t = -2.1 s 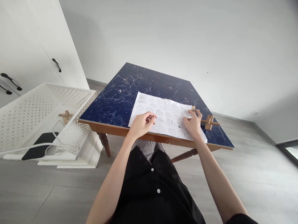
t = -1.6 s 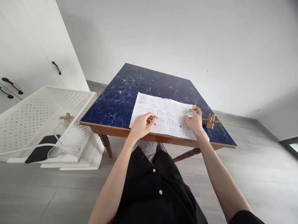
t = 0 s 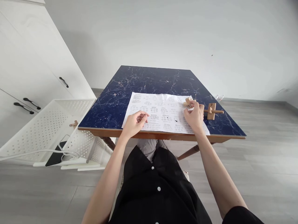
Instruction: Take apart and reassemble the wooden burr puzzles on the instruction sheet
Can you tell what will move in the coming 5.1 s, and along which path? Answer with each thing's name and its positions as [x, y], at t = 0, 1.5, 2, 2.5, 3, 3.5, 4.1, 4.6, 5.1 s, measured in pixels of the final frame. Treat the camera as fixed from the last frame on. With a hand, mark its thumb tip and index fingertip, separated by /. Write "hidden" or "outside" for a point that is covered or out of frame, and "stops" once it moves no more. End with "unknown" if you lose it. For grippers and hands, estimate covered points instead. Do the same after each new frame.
light wooden block burr puzzle: [189, 103] [189, 104] [189, 104] [188, 104] [180, 108] [170, 113] [164, 114] [159, 116] [156, 118]
right hand: [186, 110]/[189, 102] [186, 110]/[185, 104] [186, 111]/[185, 104] [187, 109]/[187, 104] [183, 109]/[184, 109] [176, 113]/[174, 114] [170, 115]/[169, 116] [164, 116]/[164, 117] [161, 117]/[162, 118]

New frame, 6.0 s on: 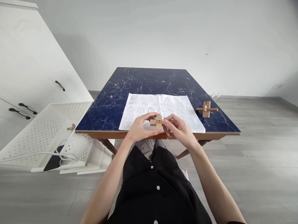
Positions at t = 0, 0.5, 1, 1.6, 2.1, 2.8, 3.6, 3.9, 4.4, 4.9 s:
light wooden block burr puzzle: [158, 122] [157, 120] [160, 118] [158, 118] [147, 121] [146, 122] [157, 123] [164, 124] [175, 126] [180, 126]
left hand: [163, 131]/[161, 115] [162, 129]/[160, 118] [166, 128]/[161, 109] [164, 131]/[160, 108] [154, 133]/[150, 112] [152, 133]/[148, 115] [165, 136]/[162, 114] [171, 139]/[169, 115] [182, 142]/[183, 117] [186, 143]/[191, 118]
right hand: [164, 120]/[164, 125] [163, 120]/[166, 124] [166, 111]/[167, 124] [163, 115]/[171, 126] [152, 118]/[160, 130] [151, 120]/[157, 132] [159, 124]/[161, 134] [166, 125]/[167, 133] [179, 127]/[179, 135] [184, 129]/[184, 137]

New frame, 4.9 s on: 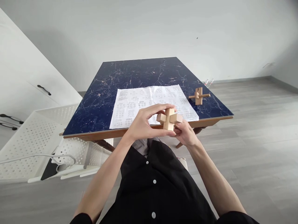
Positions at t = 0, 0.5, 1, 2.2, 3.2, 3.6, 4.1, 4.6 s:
light wooden block burr puzzle: [169, 119] [171, 115] [167, 100] [146, 107] [143, 112] [145, 112] [142, 111] [129, 121]
light notched wooden puzzle piece: hidden [156, 108] [119, 102] [115, 104] stops
left hand: [176, 136]/[179, 109] [163, 121]/[161, 95] [126, 105]/[118, 97] [146, 111]/[147, 103] [145, 114]/[147, 110] [145, 114]/[147, 110] [144, 111]/[144, 111] [132, 107]/[131, 118]
right hand: [174, 121]/[176, 129] [173, 116]/[176, 128] [171, 100]/[174, 113] [151, 107]/[158, 115] [150, 110]/[157, 117] [150, 110]/[156, 117] [149, 111]/[156, 117] [132, 124]/[135, 124]

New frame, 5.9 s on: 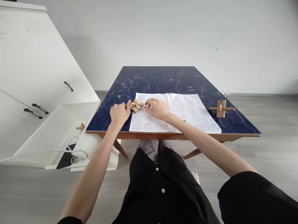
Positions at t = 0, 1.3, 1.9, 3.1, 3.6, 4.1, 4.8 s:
brown flat-slat wooden cross puzzle: [221, 109] [220, 109] [200, 101] [173, 107] [173, 107] [174, 107] [156, 116]
left hand: [131, 102]/[128, 111] [129, 110]/[126, 117] [129, 110]/[127, 116] [128, 111]/[126, 117] [127, 111]/[126, 117] [128, 111]/[126, 118] [157, 128]/[150, 107]
right hand: [145, 107]/[146, 107] [227, 108]/[228, 109] [208, 101]/[211, 99] [180, 108]/[182, 107] [180, 108]/[182, 107] [181, 108]/[183, 107] [165, 116]/[166, 113]

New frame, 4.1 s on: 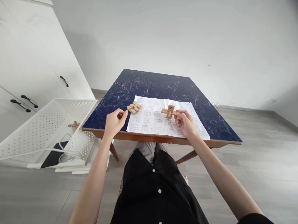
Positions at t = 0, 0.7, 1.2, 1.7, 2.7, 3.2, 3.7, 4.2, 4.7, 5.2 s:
brown flat-slat wooden cross puzzle: [170, 112] [154, 118] [149, 123] [149, 123] [150, 126] [152, 126] [160, 133] [171, 132] [159, 124] [139, 116]
brown flat wooden puzzle slat: hidden hidden hidden hidden hidden hidden hidden hidden [183, 126] [153, 110]
left hand: [127, 112]/[125, 118] [154, 129]/[149, 109] [155, 136]/[151, 111] [154, 136]/[150, 112] [152, 139]/[154, 118] [154, 141]/[153, 116] [163, 146]/[163, 121] [175, 145]/[173, 119] [161, 135]/[159, 115] [146, 125]/[136, 110]
right hand: [176, 113]/[178, 113] [162, 118]/[163, 116] [156, 122]/[157, 121] [157, 123]/[157, 121] [160, 127]/[161, 125] [158, 133]/[158, 118] [158, 143]/[155, 120] [168, 141]/[166, 119] [175, 139]/[179, 111] [148, 118]/[151, 106]

